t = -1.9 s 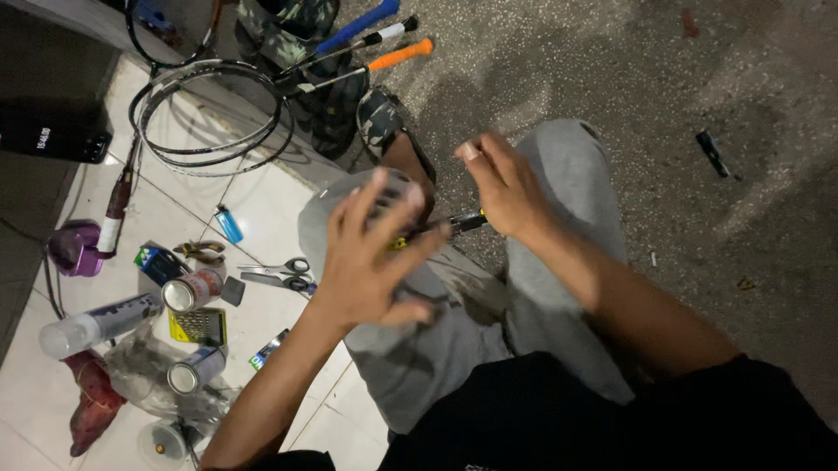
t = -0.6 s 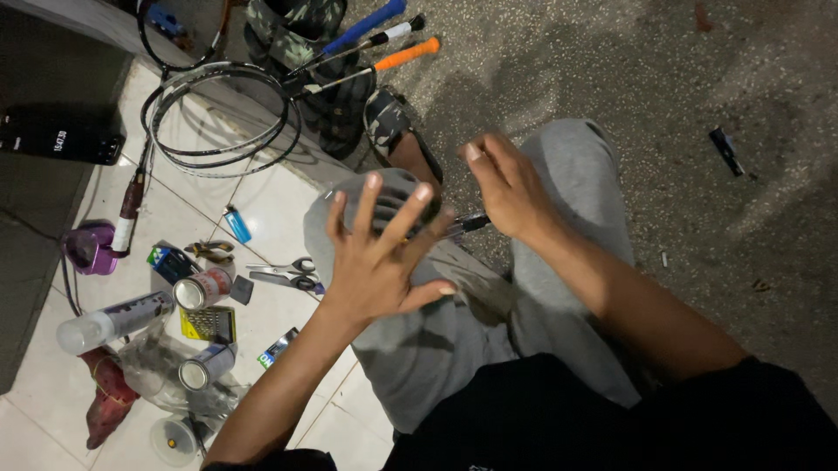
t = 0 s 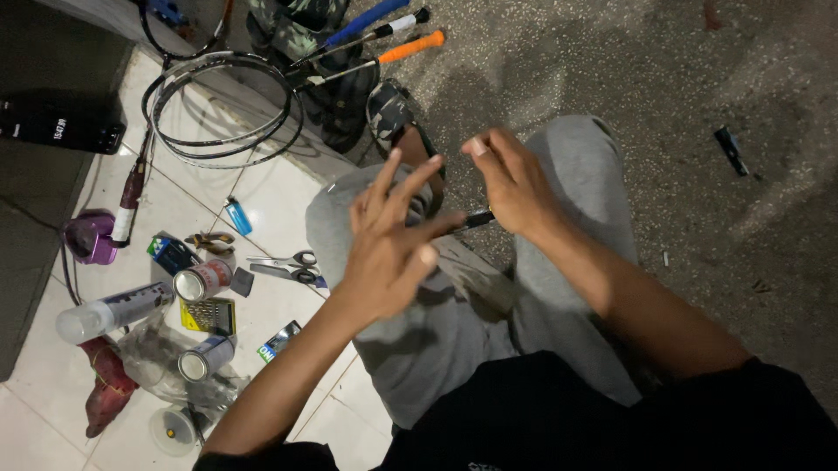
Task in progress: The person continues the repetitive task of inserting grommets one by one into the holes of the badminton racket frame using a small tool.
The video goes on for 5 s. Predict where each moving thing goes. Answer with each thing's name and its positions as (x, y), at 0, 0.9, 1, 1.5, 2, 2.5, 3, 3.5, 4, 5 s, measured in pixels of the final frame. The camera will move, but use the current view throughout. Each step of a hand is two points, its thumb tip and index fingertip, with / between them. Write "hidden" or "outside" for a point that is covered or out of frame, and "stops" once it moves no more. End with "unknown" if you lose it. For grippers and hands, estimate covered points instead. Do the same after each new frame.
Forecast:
black and yellow badminton racket frame: (471, 221) (467, 222) (451, 225) (449, 227) (444, 228) (459, 224) (462, 222) (451, 226) (455, 223) (447, 231)
left hand: (431, 256)/(460, 225) (418, 307)/(455, 228) (416, 336)/(447, 257) (393, 270)/(436, 223) (385, 263)/(428, 217) (429, 290)/(454, 228) (432, 287)/(453, 214) (447, 317)/(464, 245) (447, 340)/(462, 232) (408, 168)/(458, 173)

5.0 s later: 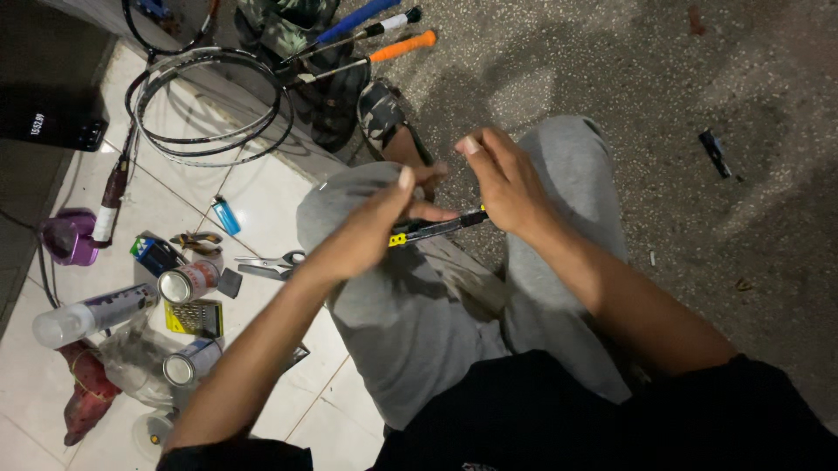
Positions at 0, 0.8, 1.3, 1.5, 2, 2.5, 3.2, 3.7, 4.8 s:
black and yellow badminton racket frame: (441, 229) (444, 227) (444, 225) (440, 226) (445, 224) (441, 224) (440, 224) (463, 218) (446, 220)
left hand: (404, 164)/(453, 170) (420, 328)/(439, 247) (420, 289)/(425, 204) (395, 330)/(426, 245) (394, 288)/(417, 211) (404, 314)/(442, 236) (413, 308)/(452, 232) (421, 269)/(454, 221) (371, 225)/(419, 178)

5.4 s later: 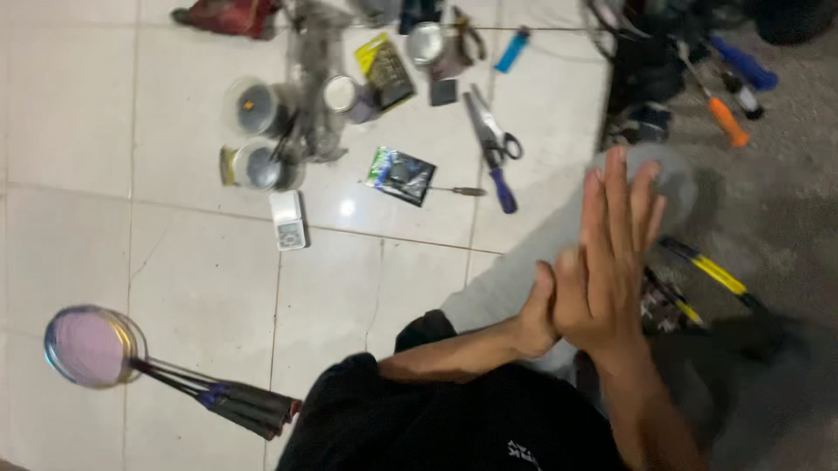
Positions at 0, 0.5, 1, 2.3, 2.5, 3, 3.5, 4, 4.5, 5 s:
strip of clear tape: hidden hidden hidden hidden outside outside outside outside outside (809, 322)
left hand: (540, 273)/(603, 261) (441, 190)/(457, 204) outside outside outside outside outside outside outside (777, 316)/(809, 286)
right hand: (570, 253)/(595, 180) (522, 122)/(562, 72) (554, 130)/(567, 100) unknown

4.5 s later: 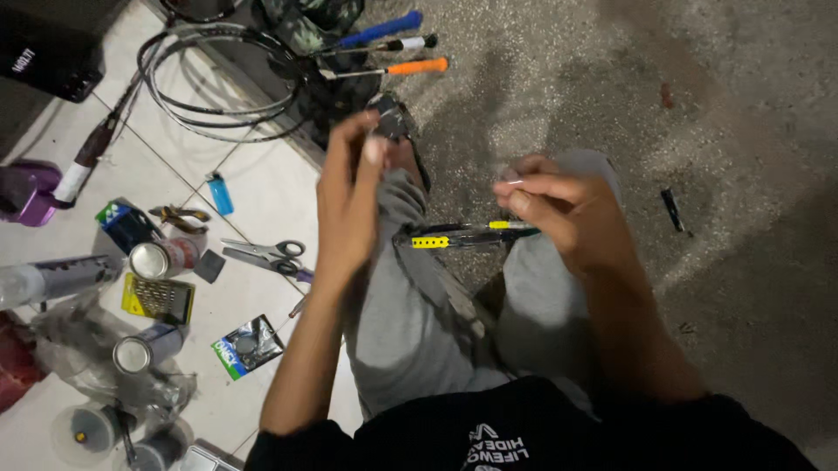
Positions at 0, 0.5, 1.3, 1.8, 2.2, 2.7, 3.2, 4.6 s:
strip of clear tape: (508, 178) (463, 221) (466, 222) (459, 223) (463, 224) (471, 222) (463, 218) (481, 231)
left hand: (373, 142)/(378, 118) (440, 241)/(448, 195) (459, 236)/(437, 222) (446, 241)/(439, 220) (464, 261)/(437, 230) (468, 247)/(439, 230) (467, 244)/(465, 223) (459, 250)/(467, 228)
right hand: (514, 204)/(504, 190) (476, 232)/(471, 209) (489, 216)/(483, 197) (475, 226)/(469, 206) (472, 224)/(469, 207) (468, 202)/(461, 198) (464, 217)/(463, 223) (556, 205)/(517, 240)

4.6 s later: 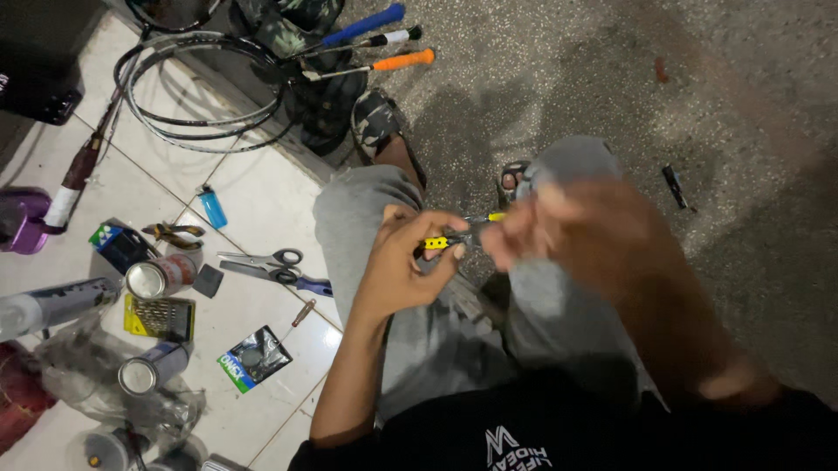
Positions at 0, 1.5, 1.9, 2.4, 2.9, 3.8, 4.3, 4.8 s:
black and yellow badminton racket frame: (461, 238) (477, 237) stops
strip of clear tape: (477, 230) hidden (477, 271) (481, 281) (473, 226) (475, 238) (477, 244) (475, 263)
left hand: (456, 250)/(462, 227) (464, 238)/(466, 240) (468, 239)/(469, 243) (466, 239)/(470, 241) (464, 240)/(463, 244) (468, 237)/(468, 232) (463, 241)/(467, 243) (462, 242)/(467, 243)
right hand: (551, 197)/(513, 238) (650, 76)/(586, 48) (485, 290)/(499, 228) (480, 328)/(462, 332) (533, 157)/(488, 188) (465, 148)/(426, 171) (534, 253)/(551, 137) (483, 285)/(484, 284)

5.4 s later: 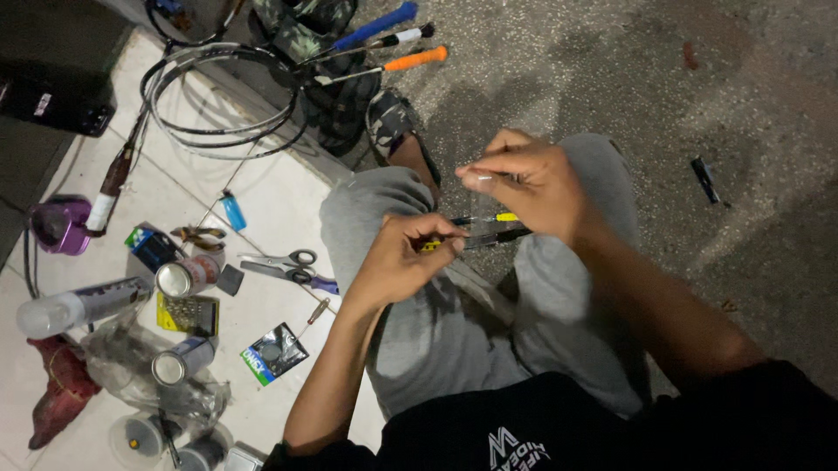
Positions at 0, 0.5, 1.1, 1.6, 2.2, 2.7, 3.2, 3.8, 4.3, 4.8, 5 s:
strip of clear tape: (481, 187) (473, 231) (467, 196) (481, 255) (470, 300) (485, 267) (469, 189) (471, 216) (477, 243) (475, 246) (477, 232)
left hand: (461, 244)/(463, 244) (457, 246)/(462, 229) (461, 246)/(470, 242) (464, 249)/(469, 243) (464, 244)/(472, 236) (458, 246)/(478, 194) (454, 243)/(462, 216) (458, 240)/(474, 239) stops
right hand: (464, 184)/(463, 179) (471, 216)/(465, 222) (470, 163)/(476, 157) (496, 238)/(508, 179) (482, 296)/(481, 304) (505, 283)/(500, 273) (462, 191)/(477, 206) (485, 183)/(505, 202) (488, 242)/(486, 215) (498, 268)/(495, 254) (481, 198)/(509, 224)

